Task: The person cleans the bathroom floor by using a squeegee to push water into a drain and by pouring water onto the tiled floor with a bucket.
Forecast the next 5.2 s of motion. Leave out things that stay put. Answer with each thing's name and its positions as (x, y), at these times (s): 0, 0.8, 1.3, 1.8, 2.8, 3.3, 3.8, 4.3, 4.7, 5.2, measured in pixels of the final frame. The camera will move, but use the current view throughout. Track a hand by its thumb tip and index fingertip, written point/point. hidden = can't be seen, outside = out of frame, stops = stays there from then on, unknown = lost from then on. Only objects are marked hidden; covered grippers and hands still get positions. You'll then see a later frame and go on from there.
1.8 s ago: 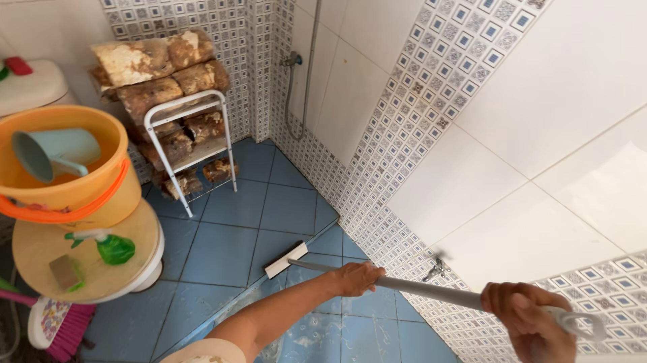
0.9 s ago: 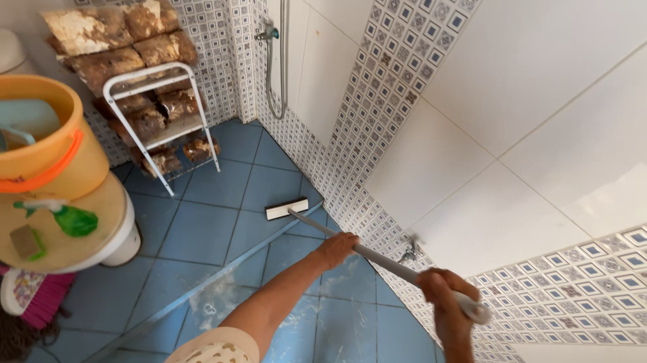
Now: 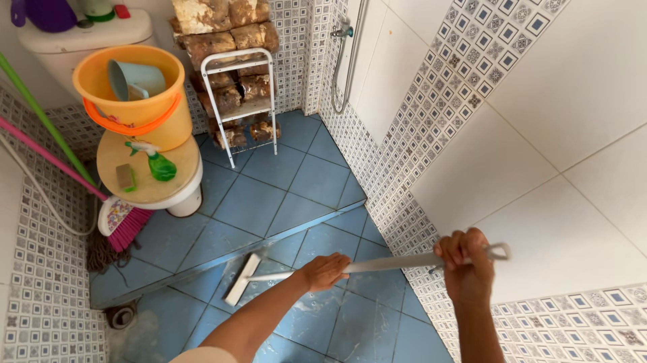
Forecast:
long-handled white floor squeegee: (356, 267) (408, 264) (422, 283) (389, 290) (238, 338) outside hidden outside outside hidden
left hand: (347, 278)/(346, 265) (390, 264)/(398, 257) (400, 278)/(403, 271) (376, 281)/(380, 278) (238, 283)/(236, 302) outside outside (179, 333)/(186, 342) outside outside
right hand: (473, 237)/(471, 256) (479, 306)/(484, 315) (464, 333)/(464, 354) (425, 341)/(435, 349) (284, 293)/(301, 264) outside/(182, 362) outside (264, 294)/(262, 284) (155, 346)/(154, 337) outside

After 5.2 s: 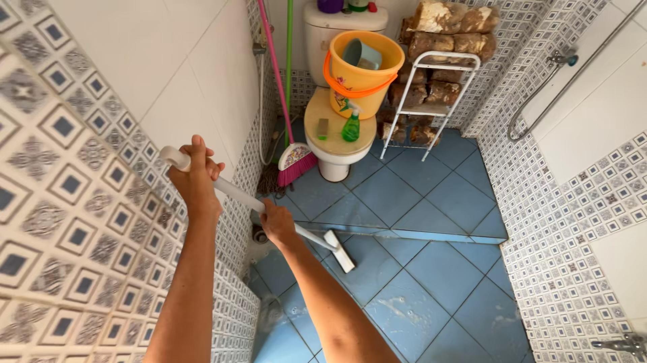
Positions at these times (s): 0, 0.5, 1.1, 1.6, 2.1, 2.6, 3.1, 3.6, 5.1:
long-handled white floor squeegee: (257, 206) (350, 291) (387, 285) (255, 225) (262, 159) (234, 167) (243, 193) (243, 193) hidden
light blue plastic water dipper: (362, 54) (362, 54) (362, 54) (362, 54) (362, 54) (362, 54) (362, 54) (362, 54) (383, 55)
left hand: (196, 139)/(205, 156) (303, 157)/(302, 176) (346, 226)/(344, 246) (274, 126)/(273, 144) (298, 86)/(288, 93) (211, 105)/(169, 82) (238, 145)/(222, 110) (331, 120)/(319, 77) (367, 77)/(363, 62)
right hand: (262, 213)/(265, 206) (330, 236)/(333, 230) (380, 272)/(379, 267) (274, 220)/(280, 209) (290, 188)/(298, 174) (241, 197)/(252, 188) (279, 165)/(285, 152) (345, 123)/(354, 110) (387, 84)/(393, 81)

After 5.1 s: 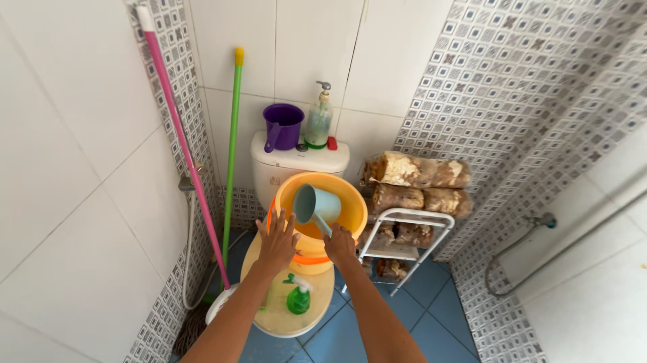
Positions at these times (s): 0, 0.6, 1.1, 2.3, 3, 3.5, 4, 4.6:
light blue plastic water dipper: (317, 205) (308, 215) (305, 228) (375, 212) (382, 204) (484, 262) outside outside
left hand: (297, 234)/(292, 214) (291, 248)/(286, 234) (295, 239)/(294, 247) (352, 218)/(356, 215) (358, 196)/(370, 191) (461, 233)/(453, 232) outside outside
right hand: (324, 236)/(332, 230) (320, 242)/(321, 234) (322, 238)/(329, 241) (365, 210)/(370, 216) (391, 238)/(395, 210) (477, 282)/(491, 276) outside unknown

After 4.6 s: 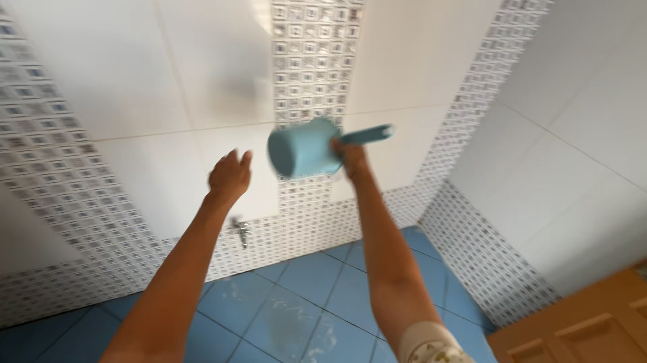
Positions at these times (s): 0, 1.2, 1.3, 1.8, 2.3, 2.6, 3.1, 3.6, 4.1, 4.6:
light blue plastic water dipper: (306, 148) (410, 161) (406, 161) (333, 174) (188, 195) outside outside outside outside outside
left hand: (249, 153)/(236, 152) (408, 160)/(385, 137) (402, 161)/(378, 137) (327, 167)/(317, 192) (180, 198)/(189, 231) outside outside outside outside outside
right hand: (334, 137)/(335, 140) (433, 167)/(441, 165) (427, 167)/(436, 166) (335, 178)/(331, 172) (189, 212)/(182, 210) outside outside outside outside outside

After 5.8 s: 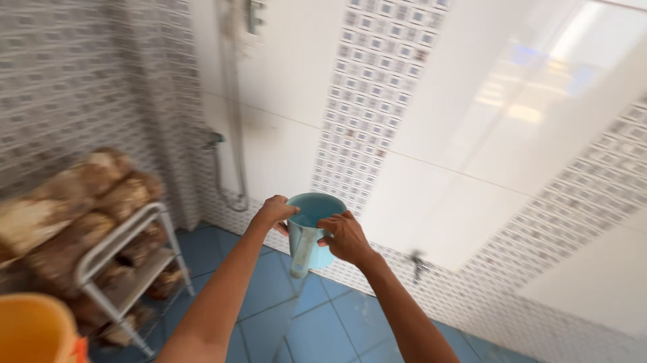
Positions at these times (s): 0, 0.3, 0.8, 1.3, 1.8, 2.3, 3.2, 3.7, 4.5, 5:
light blue plastic water dipper: (314, 228) (386, 232) (481, 271) (555, 323) (569, 275) (576, 279) outside outside outside outside
left hand: (297, 209)/(287, 206) (358, 212)/(358, 211) (450, 244)/(447, 242) (522, 276)/(515, 291) (517, 254)/(526, 261) (522, 244)/(523, 257) (623, 337)/(634, 345) (643, 327)/outside outside outside
right hand: (319, 245)/(320, 234) (397, 250)/(395, 236) (471, 268)/(484, 275) (571, 306)/(573, 318) (561, 244)/(573, 252) (595, 258)/(600, 272) outside outside outside outside

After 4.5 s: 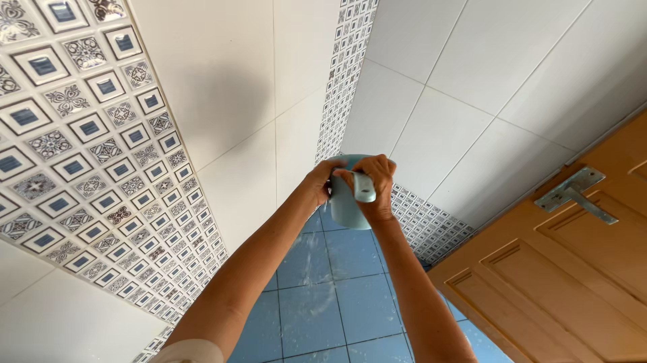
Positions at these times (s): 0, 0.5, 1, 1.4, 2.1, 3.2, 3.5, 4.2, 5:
light blue plastic water dipper: (351, 192) (348, 175) (349, 146) (353, 108) (384, 106) (394, 145) (365, 162) (226, 261) hidden
left hand: (332, 158)/(344, 172) (327, 158)/(332, 147) (356, 130)/(357, 109) (392, 109)/(400, 91) (413, 128)/(428, 116) (375, 180)/(360, 175) (342, 203)/(332, 197) (220, 323)/(206, 319) unknown
right hand: (334, 174)/(352, 173) (367, 192)/(357, 170) (380, 161)/(373, 156) (368, 134)/(362, 129) (376, 129)/(373, 120) (393, 171)/(390, 167) (367, 188)/(366, 189) (231, 262)/(231, 262) outside

